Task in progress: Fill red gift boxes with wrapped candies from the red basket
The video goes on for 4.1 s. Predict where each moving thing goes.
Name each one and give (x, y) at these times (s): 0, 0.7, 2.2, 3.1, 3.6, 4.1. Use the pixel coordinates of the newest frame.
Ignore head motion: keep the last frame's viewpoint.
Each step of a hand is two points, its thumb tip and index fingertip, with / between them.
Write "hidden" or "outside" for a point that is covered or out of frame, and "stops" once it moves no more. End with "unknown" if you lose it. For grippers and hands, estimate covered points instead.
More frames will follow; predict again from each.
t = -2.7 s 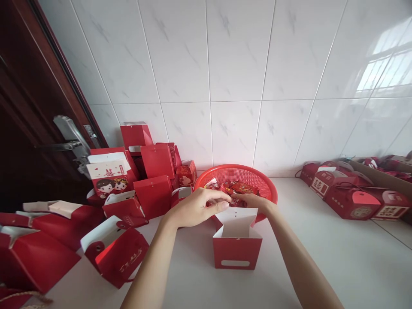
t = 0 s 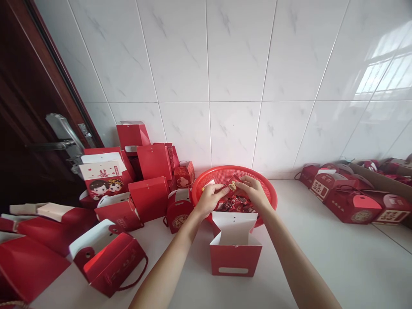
bunch of red wrapped candies: (232, 185) (232, 185) (229, 181) (231, 181) (248, 178) (253, 177)
left hand: (234, 187)/(233, 192) (232, 183)/(229, 191) (223, 191)/(224, 180) (229, 185)/(225, 183) (230, 188)/(231, 188) unknown
right hand: (234, 181)/(239, 184) (234, 183)/(232, 180) (234, 179)/(233, 176) (235, 179)/(236, 183) (243, 174)/(246, 178) (249, 175)/(251, 178)

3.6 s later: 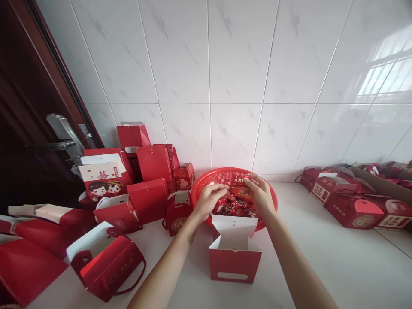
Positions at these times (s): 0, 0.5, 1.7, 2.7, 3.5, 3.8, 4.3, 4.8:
open red gift box with white lining: (234, 254) (234, 254) (234, 254) (234, 254) (234, 254) (234, 254) (242, 266) (249, 281)
bunch of red wrapped candies: (248, 181) (253, 180) (250, 183) (244, 187) (243, 186) (241, 186) (253, 185) (255, 186)
right hand: (243, 177)/(246, 181) (249, 178)/(251, 181) (247, 179)/(250, 183) (241, 179)/(243, 184) (238, 180)/(239, 184) (233, 187)/(237, 185) (251, 176)/(256, 178) (253, 174)/(254, 178)

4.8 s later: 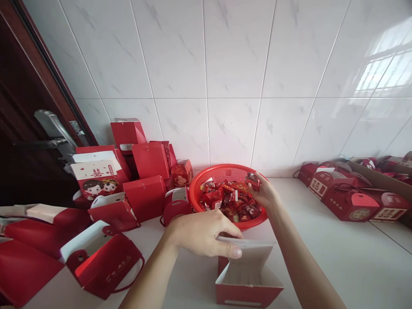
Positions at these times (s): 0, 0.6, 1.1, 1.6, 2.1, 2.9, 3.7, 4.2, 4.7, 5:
left hand: (245, 255)/(242, 256) (239, 210)/(243, 209) (234, 206)/(236, 204) (235, 178)/(238, 173) (242, 176)/(242, 172) (239, 210)/(240, 205) (237, 197)/(232, 192) (223, 176)/(225, 166) (235, 225)/(238, 216) (238, 223)/(238, 215)

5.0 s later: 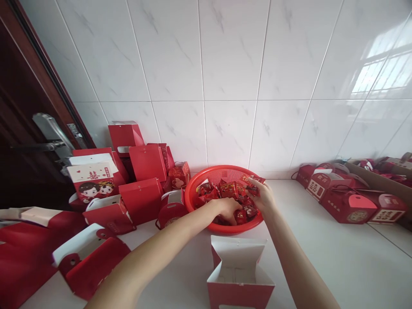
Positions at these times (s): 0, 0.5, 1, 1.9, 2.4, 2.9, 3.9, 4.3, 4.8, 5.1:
left hand: (234, 226)/(235, 218) (237, 198)/(230, 195) (241, 190)/(229, 192) (229, 185)/(223, 169) (228, 176)/(228, 169) (224, 202)/(228, 204) (226, 210)/(227, 207) (229, 196)/(233, 193) (231, 183)/(232, 174) (229, 174)/(230, 169)
right hand: (246, 178)/(252, 179) (246, 177)/(252, 177) (246, 176)/(252, 179) (241, 181)/(247, 178) (241, 183)/(245, 179) stops

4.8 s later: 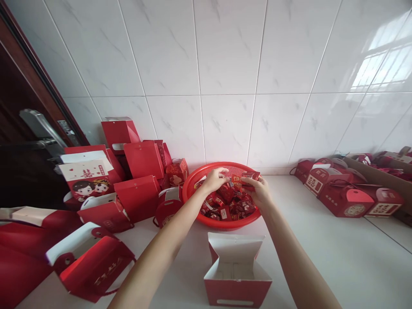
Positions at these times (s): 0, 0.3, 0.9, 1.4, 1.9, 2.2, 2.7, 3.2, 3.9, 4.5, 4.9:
bunch of red wrapped candies: (248, 180) (246, 180) (243, 178) (238, 180) (240, 179) (240, 178) (240, 179) (240, 180) (244, 180) stops
red and gold wrapped candy: hidden hidden hidden hidden hidden hidden hidden hidden hidden (221, 195) (218, 186)
left hand: (229, 179)/(230, 170) (227, 170)/(228, 165) (231, 167)/(232, 171) (226, 177)/(228, 170) (231, 184)/(232, 182) (227, 179)/(231, 177) (230, 176)/(232, 176) (233, 179)/(230, 180) (217, 203)/(224, 205) (216, 204)/(223, 201) (223, 181)/(223, 188)
right hand: (240, 177)/(244, 175) (238, 179)/(242, 177) (236, 180)/(237, 173) (232, 183)/(234, 178) (234, 181)/(236, 175) (235, 180)/(237, 175) (233, 182)/(233, 180) (234, 178)/(234, 177) (237, 174)/(237, 177) stops

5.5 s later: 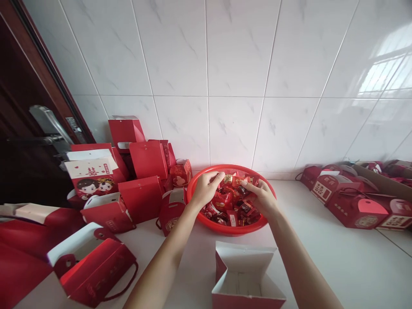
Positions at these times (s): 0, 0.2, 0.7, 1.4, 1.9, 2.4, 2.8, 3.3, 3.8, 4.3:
bunch of red wrapped candies: (248, 185) (247, 182) (257, 176) (251, 181) (250, 181) (251, 183) (254, 185) (258, 186) (259, 183) (257, 181)
red and gold wrapped candy: (226, 179) (226, 180) (226, 171) (227, 176) (226, 171) (228, 180) (231, 182) (234, 186) (235, 185) (232, 179)
left hand: (225, 172)/(219, 185) (227, 178)/(228, 175) (229, 176)/(228, 169) (236, 181)/(232, 163) (230, 171)/(225, 165) (234, 176)/(232, 178) (237, 176)/(232, 185) (235, 173)/(232, 186) (237, 180)/(240, 180) (231, 172)/(233, 173)
right hand: (240, 180)/(239, 181) (239, 180)/(237, 180) (249, 173)/(248, 173) (239, 182)/(239, 181) (238, 181)/(239, 181) (237, 187)/(239, 187) (242, 187)/(251, 195) (246, 192)/(250, 194) (247, 185)/(250, 190) (246, 177)/(253, 186)

